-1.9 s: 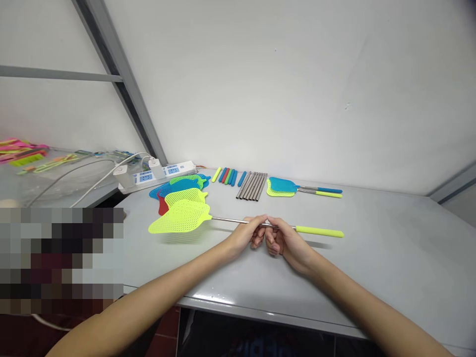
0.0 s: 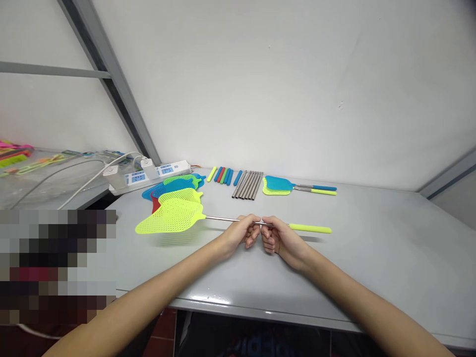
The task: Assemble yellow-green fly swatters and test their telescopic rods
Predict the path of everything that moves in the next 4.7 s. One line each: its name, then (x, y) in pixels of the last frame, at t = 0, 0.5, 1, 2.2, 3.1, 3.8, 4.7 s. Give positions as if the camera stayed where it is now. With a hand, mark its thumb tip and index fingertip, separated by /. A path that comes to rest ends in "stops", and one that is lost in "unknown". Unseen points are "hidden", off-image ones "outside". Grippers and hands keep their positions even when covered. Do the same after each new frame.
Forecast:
yellow-green telescopic fly swatter: (234, 220) (233, 219) (233, 220) (242, 208) (234, 216) (228, 214) (234, 211)
left hand: (259, 218)/(257, 238) (260, 217)/(252, 236) (259, 217)/(251, 234) (251, 204)/(238, 215) (259, 210)/(247, 229) (261, 213)/(247, 224) (255, 209)/(239, 219)
right hand: (265, 220)/(271, 237) (265, 220)/(270, 236) (265, 220)/(270, 236) (275, 208)/(289, 220) (269, 213)/(279, 231) (269, 214)/(284, 226) (275, 211)/(292, 223)

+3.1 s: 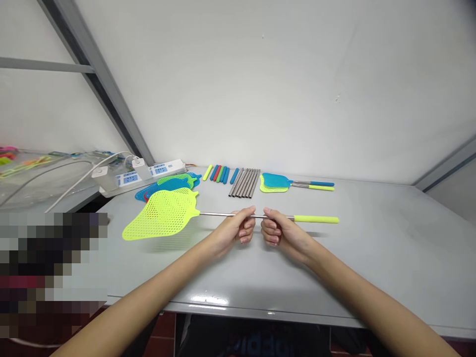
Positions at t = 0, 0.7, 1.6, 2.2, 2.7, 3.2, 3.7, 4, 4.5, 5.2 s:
yellow-green telescopic fly swatter: (231, 215) (225, 214) (230, 210) (235, 212) (225, 219) (217, 223) (213, 224) (211, 225) (209, 223) (213, 220)
left hand: (256, 208)/(244, 228) (258, 211)/(244, 223) (251, 207)/(236, 219) (250, 209)/(236, 225) (260, 216)/(251, 235) (259, 219)/(260, 235) (261, 217)/(259, 234) (262, 217)/(260, 235) (264, 218)/(259, 236) (263, 218)/(258, 242)
right hand: (267, 211)/(277, 229) (267, 213)/(282, 224) (272, 209)/(290, 221) (274, 209)/(287, 226) (265, 216)/(273, 239) (279, 205)/(278, 235) (277, 211)/(283, 231) (276, 213)/(282, 231) (273, 216)/(279, 235) (268, 218)/(273, 239)

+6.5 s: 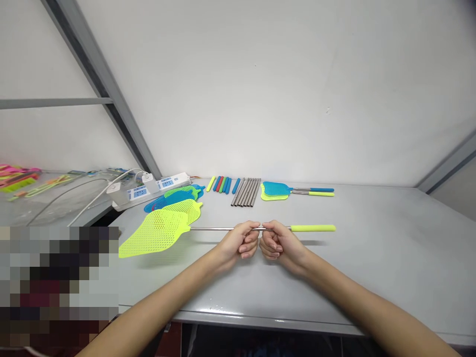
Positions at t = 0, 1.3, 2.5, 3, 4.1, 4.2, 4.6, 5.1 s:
yellow-green telescopic fly swatter: (225, 229) (225, 222) (219, 223) (222, 232) (223, 230) (223, 231) (218, 229) (205, 268)
left hand: (260, 224)/(246, 242) (253, 219)/(236, 231) (254, 215)/(243, 235) (261, 224)/(259, 248) (259, 228)/(251, 240) (259, 228)/(251, 240) (260, 223)/(249, 236) (266, 253)/(251, 281)
right hand: (265, 226)/(277, 246) (273, 220)/(290, 237) (269, 215)/(278, 237) (265, 223)/(276, 247) (263, 228)/(274, 244) (263, 228)/(274, 243) (265, 223)/(279, 237) (283, 253)/(312, 275)

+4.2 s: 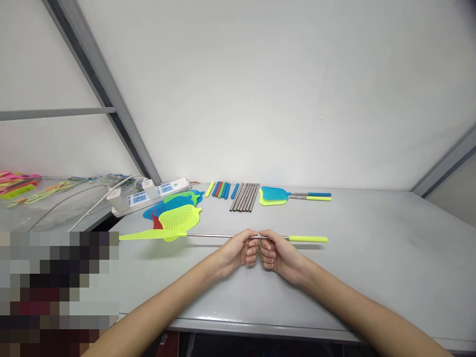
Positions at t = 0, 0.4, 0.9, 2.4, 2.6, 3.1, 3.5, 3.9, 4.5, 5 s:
yellow-green telescopic fly swatter: (222, 236) (217, 234) (204, 273) (208, 258) (216, 232) (231, 214) (232, 217) (230, 219) (236, 213) (245, 212)
left hand: (257, 233)/(250, 245) (258, 228)/(248, 242) (263, 257)/(248, 286) (246, 250)/(234, 273) (257, 223)/(249, 245) (257, 212)/(256, 229) (260, 212)/(258, 229) (261, 213)/(261, 233) (253, 206)/(253, 224) (275, 237)/(272, 247)
right hand: (261, 233)/(272, 248) (263, 228)/(277, 242) (280, 258)/(308, 280) (290, 254)/(310, 267) (294, 228)/(312, 242) (287, 215)/(299, 228) (289, 213)/(298, 226) (286, 214)/(294, 228) stops

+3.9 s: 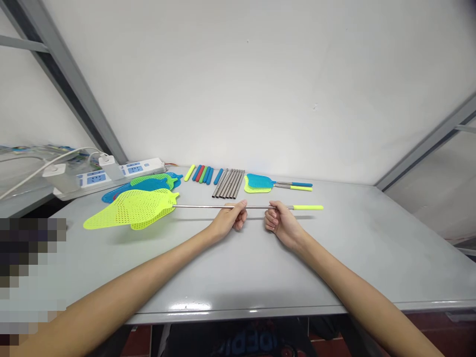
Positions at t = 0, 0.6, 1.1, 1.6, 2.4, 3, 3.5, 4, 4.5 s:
yellow-green telescopic fly swatter: (212, 207) (219, 200) (229, 200) (218, 204) (219, 195) (221, 196) (221, 194) (221, 193) (217, 188)
left hand: (247, 202)/(245, 222) (238, 194)/(238, 212) (260, 226)/(256, 235) (253, 218)/(263, 211) (252, 210)/(242, 212) (248, 210)/(239, 209) (245, 208)/(236, 202) (239, 205)/(229, 199) (241, 201)/(231, 198)
right hand: (271, 203)/(279, 217) (271, 203)/(279, 217) (272, 202)/(278, 216) (267, 206)/(274, 223) (260, 206)/(271, 219) (260, 206)/(273, 221) (262, 206)/(273, 221) (262, 207)/(274, 222) (270, 204)/(279, 222)

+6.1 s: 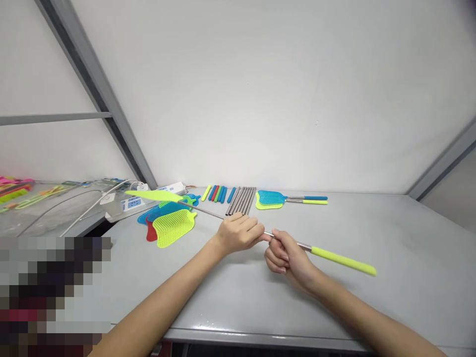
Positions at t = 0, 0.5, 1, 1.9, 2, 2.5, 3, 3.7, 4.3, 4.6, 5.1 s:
yellow-green telescopic fly swatter: (234, 222) (238, 222) (230, 222) (218, 223) (217, 226) (215, 214) (219, 212) (222, 214) (219, 214) stops
left hand: (271, 242)/(255, 235) (263, 246)/(249, 232) (267, 236)/(253, 233) (269, 235)/(274, 229) (272, 238)/(273, 232) (264, 228)/(251, 234) (261, 230)/(248, 227) (246, 221)/(237, 220) (236, 218)/(227, 219) (233, 216)/(224, 220) (247, 217)/(238, 226)
right hand: (275, 231)/(290, 259) (275, 238)/(288, 269) (285, 227)/(296, 262) (282, 224)/(291, 249) (279, 227)/(289, 251) (272, 231)/(282, 254) (274, 230)/(283, 252) (275, 230)/(286, 250) (275, 231)/(288, 249) (277, 231)/(291, 249) (282, 230)/(295, 246)

